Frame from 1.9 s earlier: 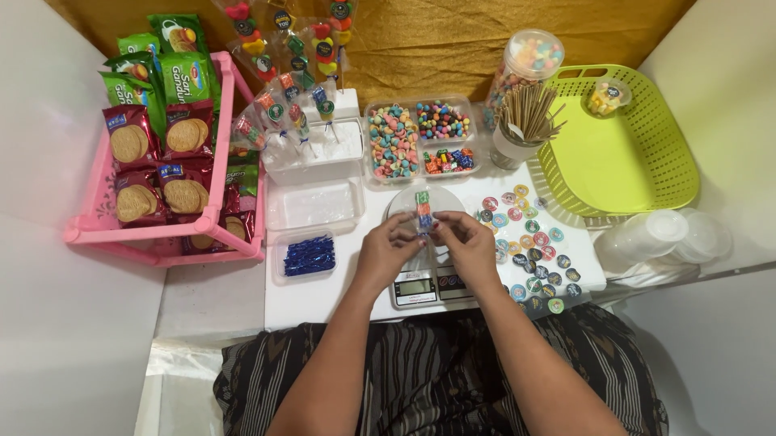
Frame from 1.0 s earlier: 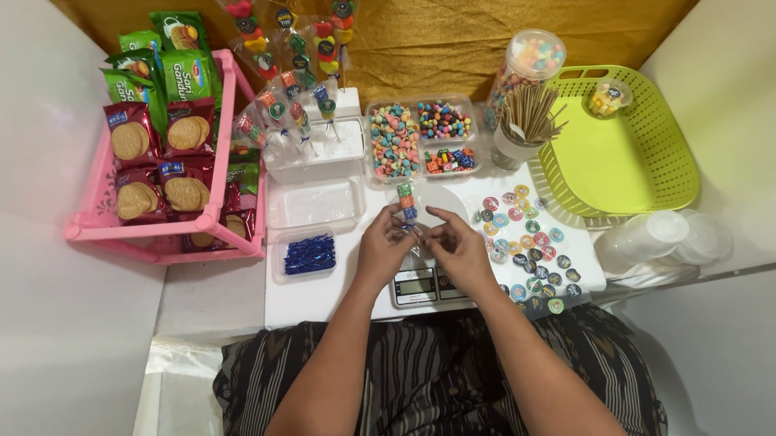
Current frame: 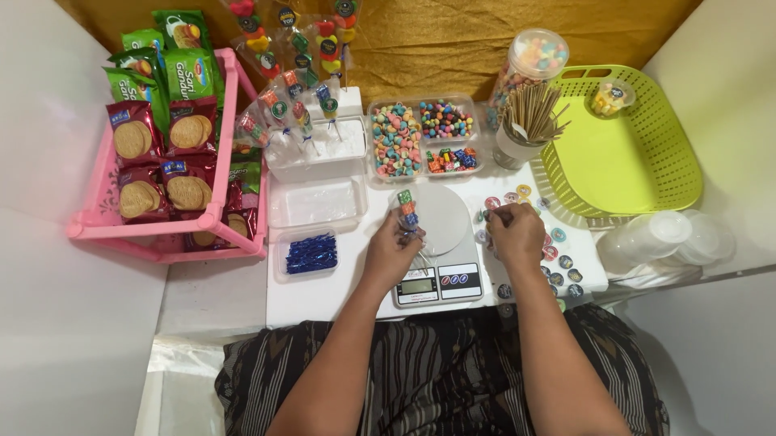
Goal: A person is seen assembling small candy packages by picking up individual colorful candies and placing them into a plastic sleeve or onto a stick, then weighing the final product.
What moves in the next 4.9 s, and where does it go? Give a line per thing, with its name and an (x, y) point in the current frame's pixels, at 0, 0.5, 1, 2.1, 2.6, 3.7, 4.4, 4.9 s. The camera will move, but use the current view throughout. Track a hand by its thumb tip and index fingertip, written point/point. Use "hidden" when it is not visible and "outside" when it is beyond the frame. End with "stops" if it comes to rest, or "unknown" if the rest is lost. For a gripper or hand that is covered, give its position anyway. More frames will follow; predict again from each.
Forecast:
dice candy skewer in clear sleeve: (409, 213) (410, 213) (413, 214) (411, 210) (411, 210) (411, 210) (410, 209) (443, 214)
dark round sticker: hidden hidden hidden hidden hidden (436, 227) (421, 232) (442, 223)
left hand: (417, 242)/(407, 210) (417, 243)/(408, 211) (417, 244)/(408, 213) (467, 226)/(488, 198) (471, 227)/(486, 202) (431, 230)/(431, 229) (411, 236)/(393, 210) (432, 235)/(420, 201)
right hand: (496, 219)/(497, 214) (496, 222)/(496, 219) (501, 221)/(499, 221) (486, 222)/(486, 220) (492, 223)/(487, 217) (442, 230)/(439, 223) (426, 235)/(423, 231) (449, 226)/(446, 224)

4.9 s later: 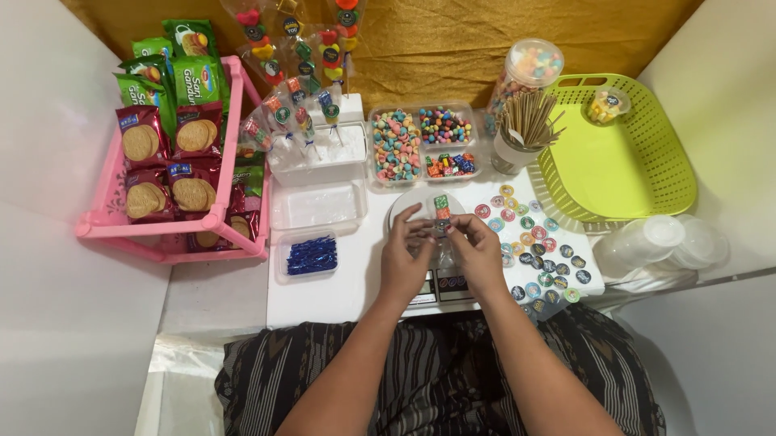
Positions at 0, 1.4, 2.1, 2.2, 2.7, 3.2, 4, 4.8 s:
dice candy skewer in clear sleeve: (443, 217) (436, 236) (442, 239) (440, 239) (436, 237) (428, 230) (430, 230) (441, 239)
left hand: (432, 237)/(420, 204) (430, 229)/(432, 228) (437, 237)/(436, 229) (436, 236)/(435, 230) (432, 232)/(429, 224) (423, 227)/(418, 218) (429, 228)/(424, 216) (442, 247)/(434, 226)
right hand: (448, 229)/(446, 227) (448, 234)/(448, 235) (448, 227)/(448, 223) (445, 230)/(444, 222) (442, 235)/(439, 221) (431, 244)/(438, 216) (435, 238)/(437, 220) (444, 228)/(438, 230)

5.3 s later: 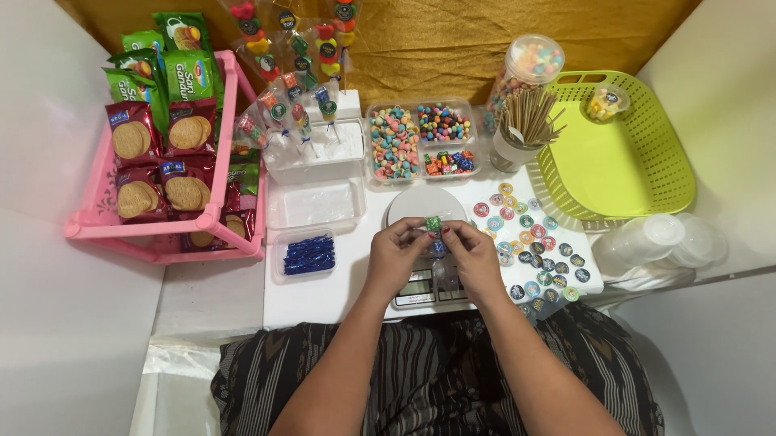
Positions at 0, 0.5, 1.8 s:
dice candy skewer in clear sleeve: (435, 237) (419, 224) (376, 191)
dark round sticker: (435, 236) (418, 221) (372, 186)
left hand: (431, 234)/(429, 222) (412, 222)/(407, 209) (391, 211)/(390, 206)
right hand: (443, 224)/(433, 227) (422, 251)/(422, 228) (439, 235)/(431, 233)

